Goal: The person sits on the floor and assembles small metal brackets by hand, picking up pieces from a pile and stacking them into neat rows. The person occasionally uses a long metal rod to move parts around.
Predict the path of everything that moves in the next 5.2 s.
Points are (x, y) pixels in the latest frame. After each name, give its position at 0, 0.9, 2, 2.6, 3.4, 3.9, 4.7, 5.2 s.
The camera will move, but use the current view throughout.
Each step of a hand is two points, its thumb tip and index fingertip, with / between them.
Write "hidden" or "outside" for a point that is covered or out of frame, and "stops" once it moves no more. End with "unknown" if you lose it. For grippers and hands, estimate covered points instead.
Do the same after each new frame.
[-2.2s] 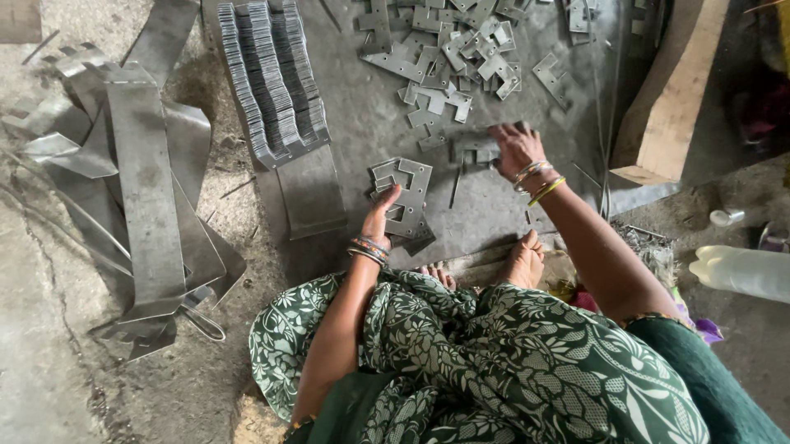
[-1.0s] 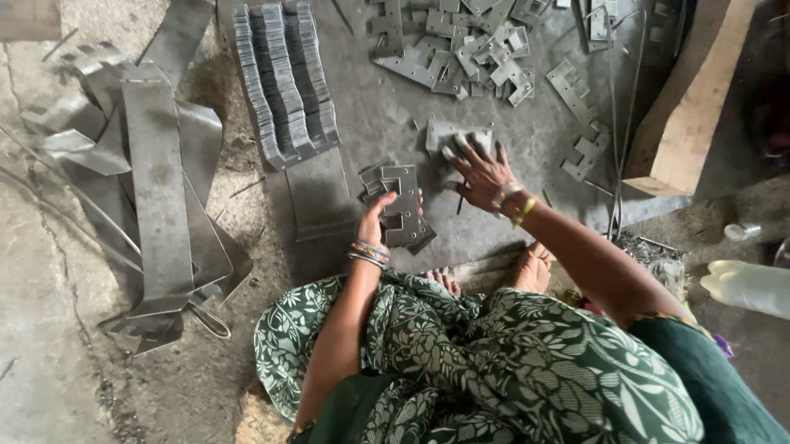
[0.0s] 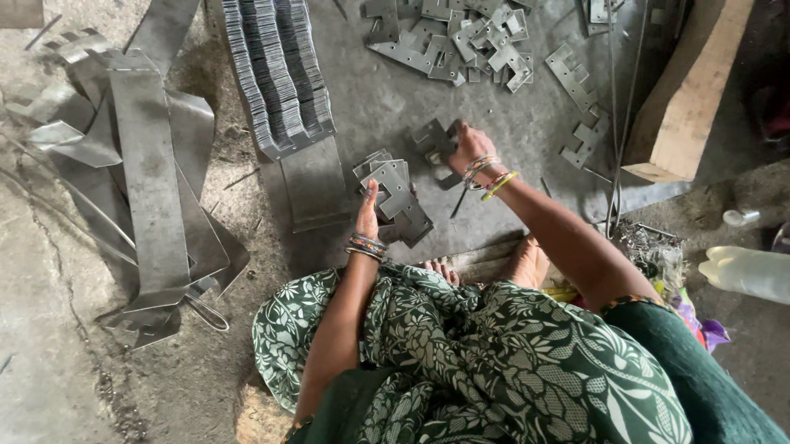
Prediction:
bunch of notched metal brackets: (394, 197) (394, 198) (394, 197) (403, 198) (460, 200) (427, 197) (451, 198) (433, 193)
notched metal bracket: (585, 139) (590, 134) (512, 155) hidden hidden hidden hidden hidden
left hand: (373, 174)/(376, 168) (366, 177)/(396, 177) (363, 174)/(405, 178) (388, 178)/(413, 180) (436, 213)/(440, 192) (372, 175)/(392, 149) (436, 200)/(441, 180) (451, 198)/(437, 181)
right hand: (449, 148)/(457, 126) (555, 149)/(558, 137) (524, 172)/(528, 164) (566, 155)/(570, 144) (450, 216)/(460, 162) (444, 217)/(449, 179) (465, 220)/(465, 169) (520, 183)/(527, 153)

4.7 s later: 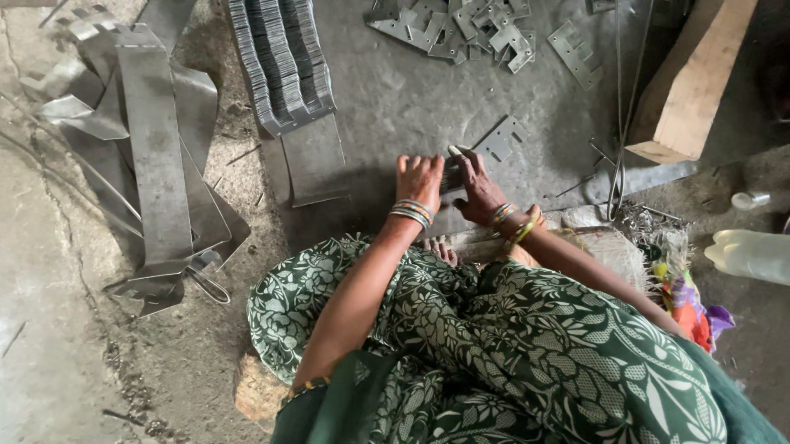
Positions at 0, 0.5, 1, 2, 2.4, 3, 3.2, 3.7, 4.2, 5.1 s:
bunch of notched metal brackets: (449, 175) (431, 170) (321, 141) hidden hidden hidden hidden hidden hidden hidden
long looped metal rod: (627, 101) (627, 101) (627, 101) (658, 69) (595, 45) outside outside (643, 21) (608, 27) outside
left hand: (435, 177)/(440, 157) (449, 174)/(436, 159) (320, 163)/(312, 120) (299, 151)/(235, 94) (303, 148)/(245, 99) (301, 144)/(249, 92) (302, 145)/(249, 98) (298, 149)/(249, 104) stops
right hand: (463, 198)/(463, 145) (519, 160)/(526, 129) (532, 163)/(533, 133) (609, 127)/(639, 108) (565, 82)/(593, 61) outside (537, 29)/(558, 12) (600, 58)/(619, 44) (571, 90)/(598, 58) outside

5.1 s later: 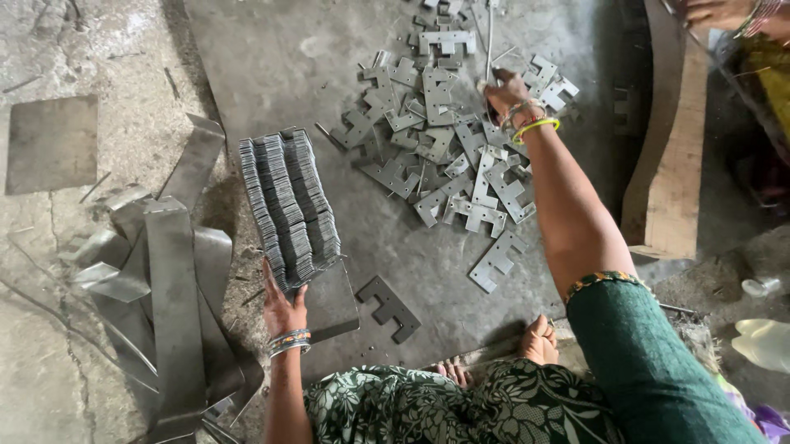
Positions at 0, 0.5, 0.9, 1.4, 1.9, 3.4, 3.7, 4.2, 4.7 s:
long looped metal rod: (489, 52) (519, 158) (434, 115) (500, 166) (430, 170) (524, 206) (600, 184) (636, 186) (636, 186)
left hand: (307, 285)/(262, 258) (306, 285)/(262, 261) (305, 286)/(257, 260) (305, 285)/(258, 259) (304, 287)/(264, 266) (388, 318)/(377, 292) (385, 321)/(376, 295) (393, 316)/(401, 293) (395, 314)/(403, 294)
right hand: (476, 92)/(485, 74) (540, 231)/(545, 205) (454, 168)/(462, 140) (531, 239)/(534, 216) (497, 242)/(492, 217) (561, 290)/(569, 266) (606, 259)/(613, 236) (606, 292)/(631, 269) (540, 273)/(537, 265)

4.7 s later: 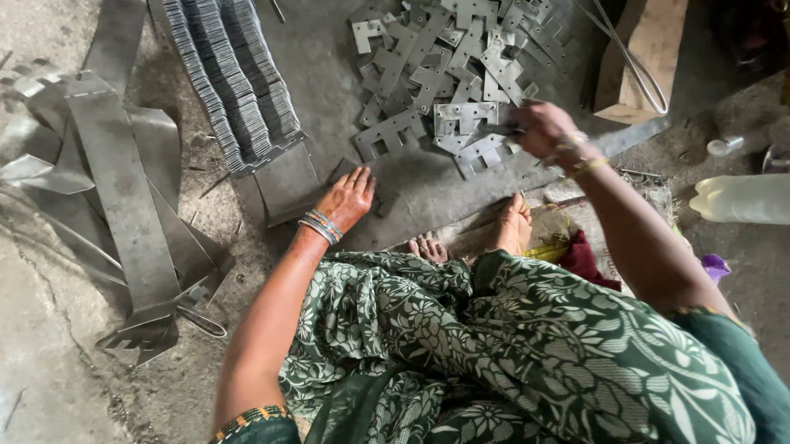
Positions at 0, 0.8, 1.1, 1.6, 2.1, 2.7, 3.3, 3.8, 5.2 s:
second bunch of notched metal brackets: hidden (374, 168) (393, 184) (391, 179) (393, 184) (395, 182) (397, 182) (401, 182) (376, 187)
notched metal bracket: (484, 153) (484, 153) (484, 153) (484, 153) (476, 178) hidden hidden hidden hidden
notched metal bracket: (465, 117) (461, 146) (455, 132) hidden hidden hidden hidden hidden hidden
left hand: (365, 193)/(371, 173) (373, 160)/(377, 160) (399, 161)/(377, 159) (402, 176)/(401, 170) (402, 167)/(398, 161) (375, 158)/(393, 156) (371, 159)/(404, 159) (371, 162)/(380, 161) (357, 166)/(386, 169)
right hand: (511, 140)/(509, 132) (474, 151)/(468, 117) (467, 154)/(469, 128) (485, 184)/(480, 154) (475, 180)/(469, 170) (469, 127)/(448, 121) (510, 109)/(512, 83) (482, 95)/(478, 67) (464, 106)/(512, 78)

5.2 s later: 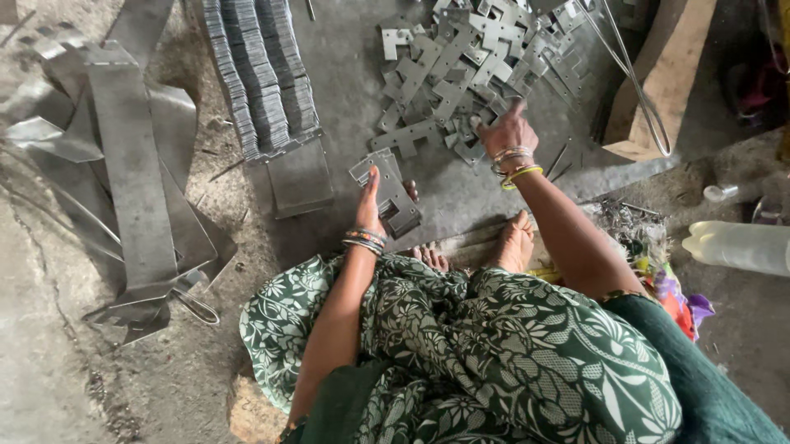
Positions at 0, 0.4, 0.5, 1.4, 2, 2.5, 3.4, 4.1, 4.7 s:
second bunch of notched metal brackets: (388, 192) (382, 191) (385, 190) (383, 194) (373, 185) (372, 184) (378, 185) stops
notched metal bracket: hidden hidden hidden (402, 91) (399, 123) hidden hidden hidden hidden
left hand: (372, 169)/(398, 175) (365, 165)/(386, 163) (362, 168)/(378, 167) (373, 175)/(389, 181) (368, 171)/(386, 168) (357, 166)/(377, 166) (373, 168)/(393, 171) (367, 165)/(393, 164) (382, 163)/(385, 158)
right hand: (482, 124)/(531, 103) (459, 145)/(462, 122) (435, 160)/(436, 127) (422, 94)/(391, 69) (421, 131)/(413, 110) (426, 115)/(422, 97) (445, 113)/(444, 102) (448, 132)/(442, 107) (460, 147)/(467, 129)

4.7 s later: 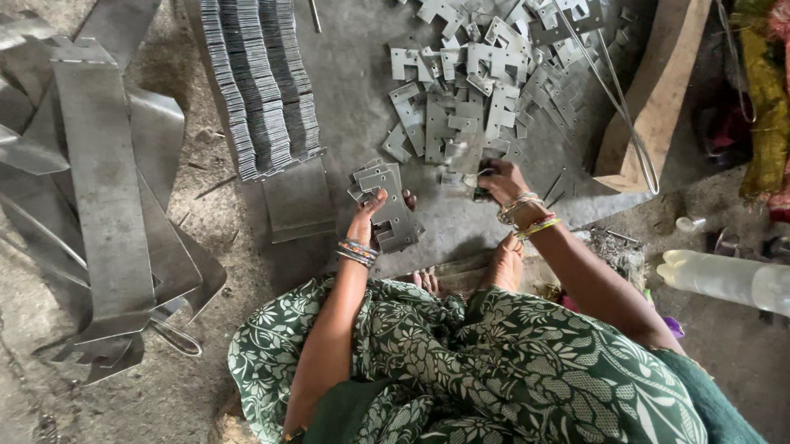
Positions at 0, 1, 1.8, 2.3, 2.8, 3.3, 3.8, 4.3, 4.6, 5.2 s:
left hand: (389, 188)/(389, 181) (362, 185)/(399, 193) (380, 186)/(389, 185) (374, 183)/(389, 180) (371, 182)/(397, 185) (357, 185)/(389, 190) (361, 184)/(380, 181) (358, 190)/(385, 188) (355, 187)/(383, 190) (350, 197)/(391, 195)
right hand: (465, 173)/(471, 155) (440, 169)/(453, 152) (445, 167)/(448, 152) (487, 139)/(503, 128) (476, 170)/(474, 158) (438, 179)/(428, 171) (463, 174)/(484, 149) (453, 170)/(451, 151) (460, 136)/(465, 117) (410, 138)/(437, 119)

